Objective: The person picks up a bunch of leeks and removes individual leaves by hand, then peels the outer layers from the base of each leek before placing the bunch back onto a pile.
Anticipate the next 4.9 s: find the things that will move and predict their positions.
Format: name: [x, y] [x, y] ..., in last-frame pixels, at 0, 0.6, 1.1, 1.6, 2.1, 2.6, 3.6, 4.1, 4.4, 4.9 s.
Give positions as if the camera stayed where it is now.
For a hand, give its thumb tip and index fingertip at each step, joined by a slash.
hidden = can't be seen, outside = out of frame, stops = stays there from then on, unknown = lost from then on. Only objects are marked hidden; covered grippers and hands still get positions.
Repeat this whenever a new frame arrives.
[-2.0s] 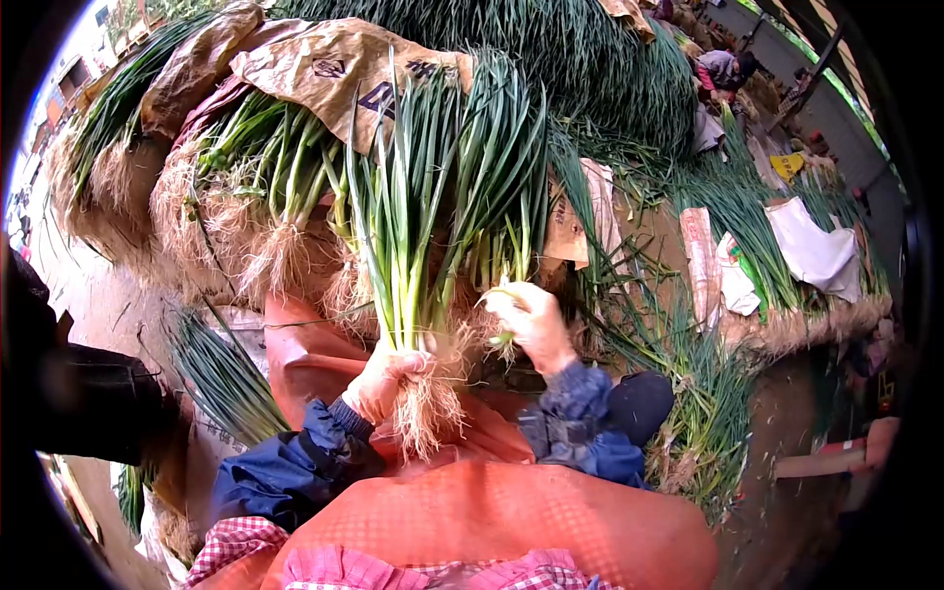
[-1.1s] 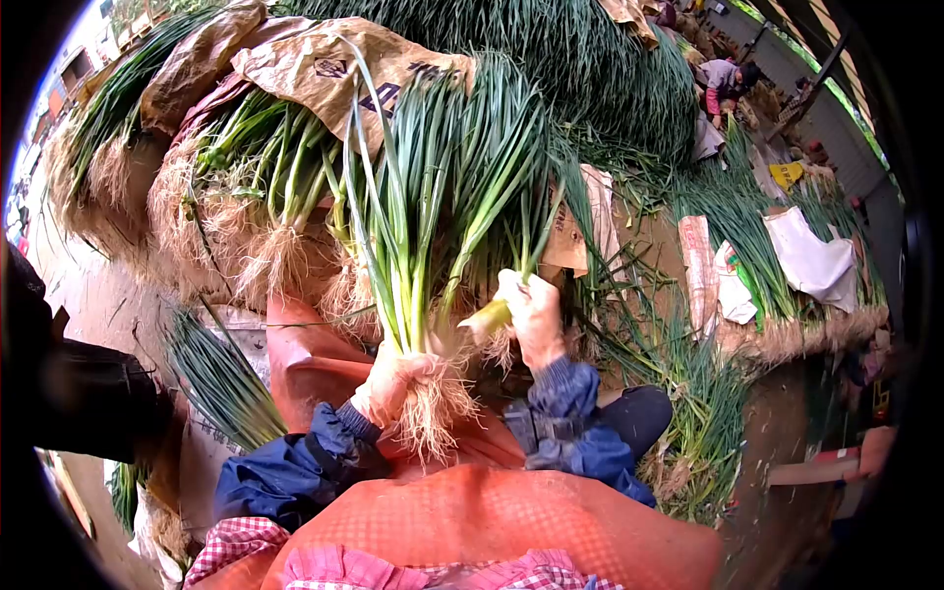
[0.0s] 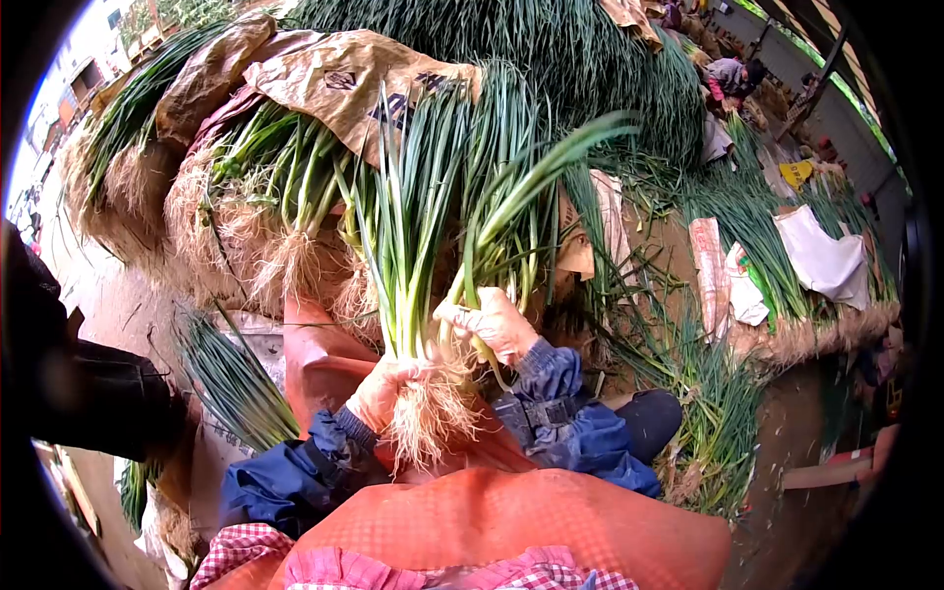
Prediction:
large bunch of leeks: [410, 280] [416, 282] [422, 281] [416, 287] [402, 275] [410, 256] [437, 281] [405, 272] [408, 274] [444, 276]
left hand: [420, 367]/[431, 352] [413, 355]/[435, 354] [420, 358]/[446, 345] [414, 369]/[438, 346] [406, 359]/[421, 327] [403, 350]/[424, 335] [440, 362]/[446, 355] [398, 368]/[435, 324] [417, 359]/[432, 343] [460, 357]/[461, 332]
right hand: [445, 308]/[447, 310] [493, 367]/[486, 364] [518, 399]/[510, 391] [486, 302]/[488, 302] [727, 370]/[727, 367] [519, 273]/[526, 274] [465, 307]/[464, 303] [535, 278]/[534, 274] [490, 287]/[498, 284] [469, 312]/[475, 305]

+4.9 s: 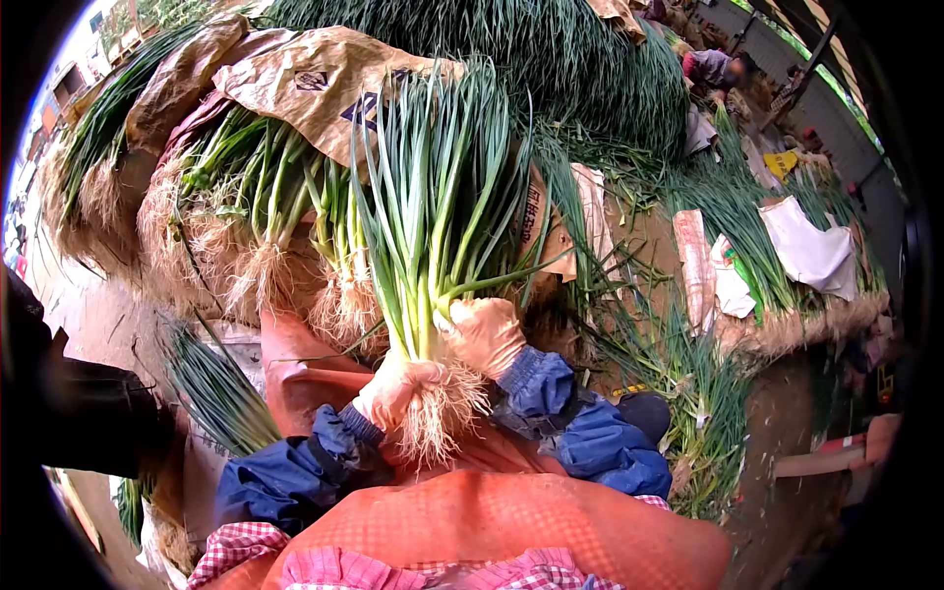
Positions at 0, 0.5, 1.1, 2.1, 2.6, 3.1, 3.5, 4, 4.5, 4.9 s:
large bunch of leeks: [419, 288] [425, 283] [421, 284] [387, 276] [382, 282] [390, 288] [413, 294] [386, 285] [372, 299] [375, 292]
left hand: [439, 371]/[439, 345] [434, 356]/[437, 327] [429, 361]/[433, 345] [400, 351]/[400, 321] [383, 373]/[402, 355] [390, 365]/[416, 357] [401, 379]/[416, 364] [388, 371]/[403, 353] [373, 403]/[380, 370] [372, 386]/[386, 367]
right hand: [446, 325]/[452, 317] [459, 356]/[450, 361] [476, 304]/[474, 304] [501, 345]/[491, 341] [434, 291]/[440, 297] [461, 318]/[450, 320] [480, 367]/[478, 364] [670, 340]/[676, 334] [422, 307]/[413, 307] [409, 324]/[411, 319]

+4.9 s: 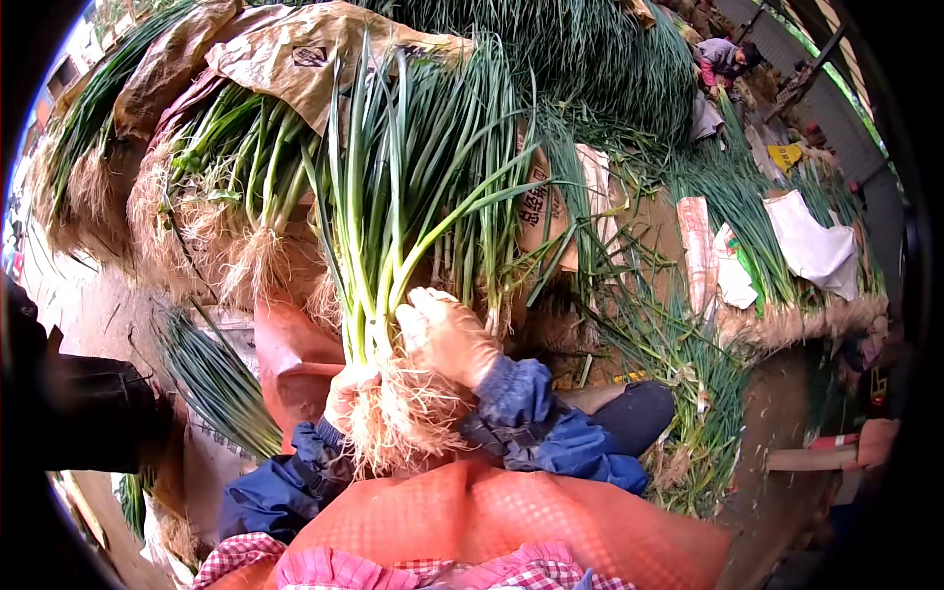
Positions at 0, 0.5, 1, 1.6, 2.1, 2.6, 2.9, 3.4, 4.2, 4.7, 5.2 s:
large bunch of leeks: [378, 280] [410, 289] [430, 300] [403, 291] [394, 286] [407, 292] [415, 293] [391, 282] [418, 292] stops
left hand: [375, 380]/[389, 359] [415, 383]/[427, 364] [430, 385]/[439, 367] [389, 378]/[406, 357] [383, 388]/[399, 380] [394, 382]/[412, 372] [390, 376]/[405, 367] [374, 382]/[399, 371] [394, 378]/[411, 361] [380, 376]/[403, 368] [389, 381]/[409, 367]
right hand: [414, 315]/[416, 309] [463, 327]/[469, 336] [502, 305]/[512, 301] [467, 343]/[460, 332] [464, 300]/[457, 305] [507, 294]/[493, 293] [458, 331]/[454, 316] [499, 295]/[496, 292] [492, 293]/[487, 295] [549, 325]/[541, 311] [493, 332]/[491, 324]

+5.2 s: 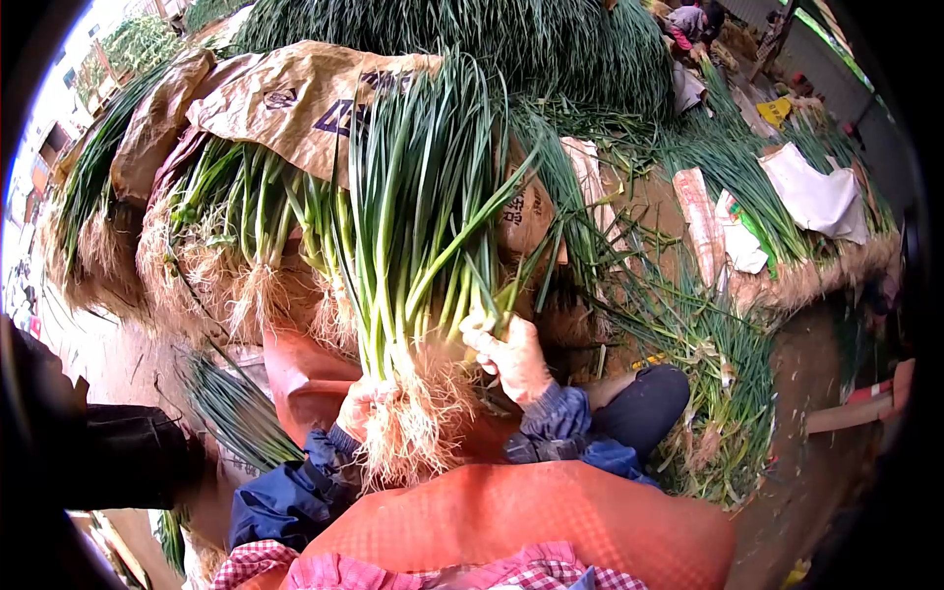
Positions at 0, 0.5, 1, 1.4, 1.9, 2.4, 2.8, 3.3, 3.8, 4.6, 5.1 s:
large bunch of leeks: [394, 302] [399, 307] [406, 305] [414, 301] [403, 296] [394, 309] [392, 336] [283, 353] [290, 272] [70, 460] [270, 472]
left hand: [383, 389]/[402, 374] [399, 385]/[413, 373] [406, 380]/[420, 367] [410, 390]/[423, 375] [395, 379]/[418, 364] [375, 391]/[397, 381] [370, 417]/[394, 405] [73, 428]/[78, 401] [73, 454]/[74, 427] [165, 569]/[159, 553] [328, 514]/[334, 512]
right hand: [472, 331]/[471, 323] [501, 364]/[487, 362] [499, 386]/[488, 394] [454, 343]/[457, 348] [768, 353]/[783, 333] [502, 393]/[490, 397] [434, 329]/[425, 322] [554, 79]/[547, 105] [388, 329]/[368, 321] [682, 310]/[681, 312] [624, 357]/[623, 360]

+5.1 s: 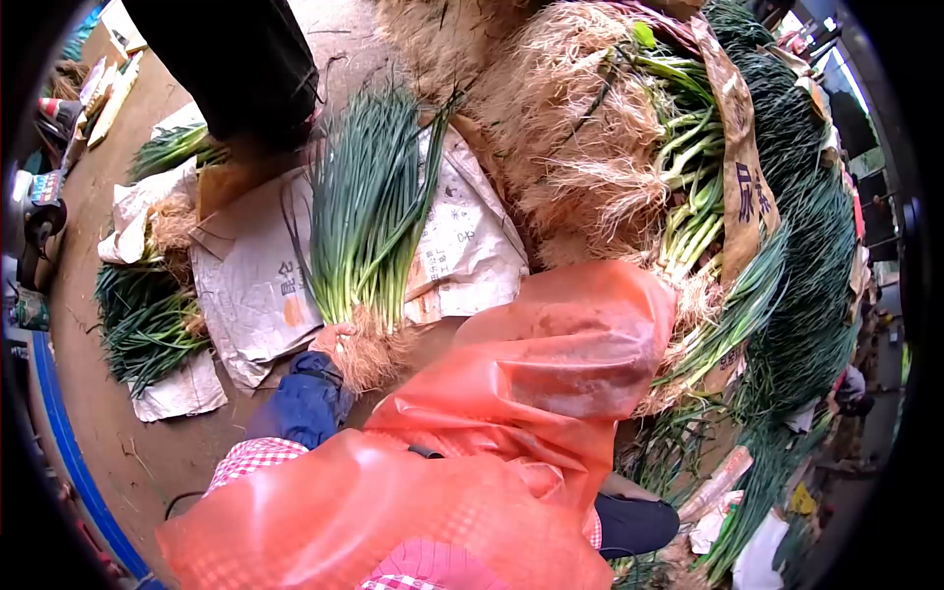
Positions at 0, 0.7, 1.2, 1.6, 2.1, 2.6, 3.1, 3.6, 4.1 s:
large bunch of leeks: [364, 243] [352, 244] [443, 196] stops
small bunch of leeks: [726, 324] [726, 324] [726, 324] [732, 339] [752, 376] [747, 364] [737, 356] [748, 363] [741, 345]
left hand: [347, 328]/[352, 332] [336, 320]/[329, 312] [382, 294]/[381, 277] [703, 402]/[703, 394] [695, 408]/[694, 404] [693, 401]/[702, 397] [688, 405]/[692, 397] [714, 416]/[722, 383] [696, 386]/[699, 383]
right hand: [650, 503]/[647, 504] [619, 506]/[617, 507] [707, 541]/[707, 535] [701, 383]/[711, 379] [741, 423]/[736, 415] [731, 410]/[726, 402] [725, 391]/[724, 387] [745, 378]/[742, 371] [705, 383]/[701, 372]

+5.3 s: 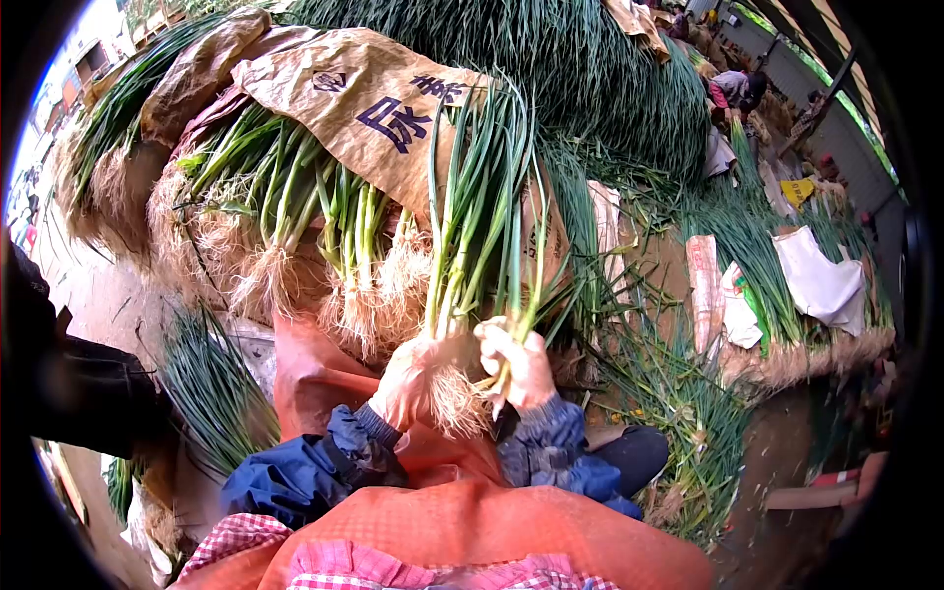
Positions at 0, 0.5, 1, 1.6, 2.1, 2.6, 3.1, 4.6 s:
left hand: [441, 343]/[455, 338] [458, 360]/[464, 352] [451, 359]/[460, 347] [450, 352]/[453, 335] [455, 363]/[445, 331] [452, 359]/[448, 329] [438, 359]/[440, 349] [452, 362]/[448, 380]
right hand: [500, 333]/[495, 330] [534, 331]/[534, 311] [468, 294]/[461, 294] [461, 335]/[458, 334] [439, 270]/[461, 274] [484, 339]/[484, 345] [457, 358]/[465, 341] [473, 321]/[469, 326]

